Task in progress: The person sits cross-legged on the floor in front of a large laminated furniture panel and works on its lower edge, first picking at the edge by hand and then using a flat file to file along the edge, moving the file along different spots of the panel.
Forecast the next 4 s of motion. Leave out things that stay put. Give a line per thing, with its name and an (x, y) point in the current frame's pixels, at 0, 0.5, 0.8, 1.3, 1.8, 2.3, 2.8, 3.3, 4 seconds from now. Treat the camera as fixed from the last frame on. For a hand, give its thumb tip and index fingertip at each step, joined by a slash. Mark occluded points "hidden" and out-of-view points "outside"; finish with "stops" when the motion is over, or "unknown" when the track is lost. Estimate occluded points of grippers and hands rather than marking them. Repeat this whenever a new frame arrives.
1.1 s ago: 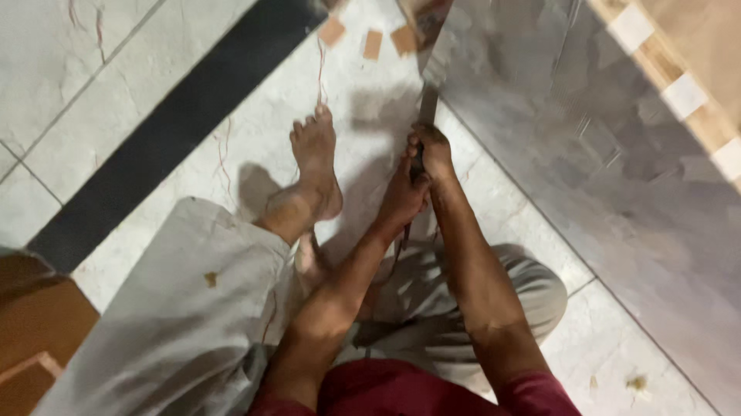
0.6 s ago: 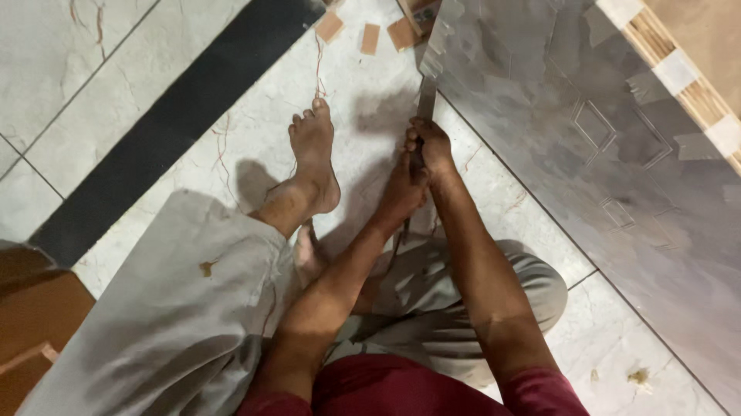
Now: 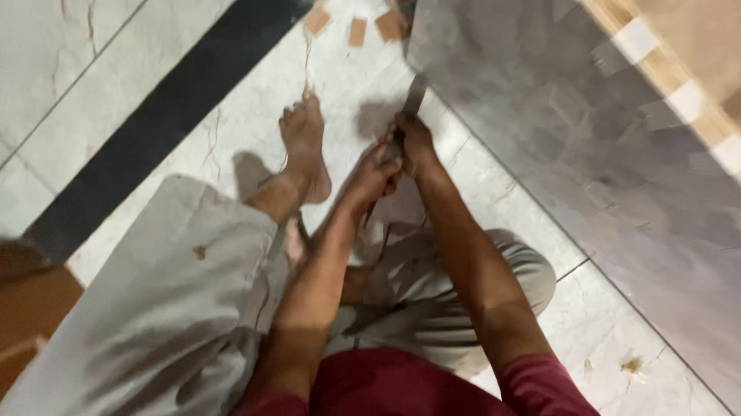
flat metal file: (396, 140) (445, 150) (437, 171) (483, 192) (400, 179) (351, 164) (347, 167) (355, 168) (366, 175)
left hand: (402, 159)/(399, 134) (463, 158)/(441, 131) (445, 190)/(439, 167) (500, 195)/(488, 161) (400, 201)/(399, 180) (369, 192)/(356, 173) (364, 190)/(355, 180) (368, 188)/(365, 188) (378, 192)/(365, 193)
right hand: (399, 107)/(395, 111) (440, 121)/(434, 131) (435, 144)/(431, 148) (482, 163)/(470, 171) (486, 171)/(481, 181) (541, 184)/(538, 191) (614, 278)/(613, 274) (619, 289)/(619, 283) (655, 335)/(654, 342)

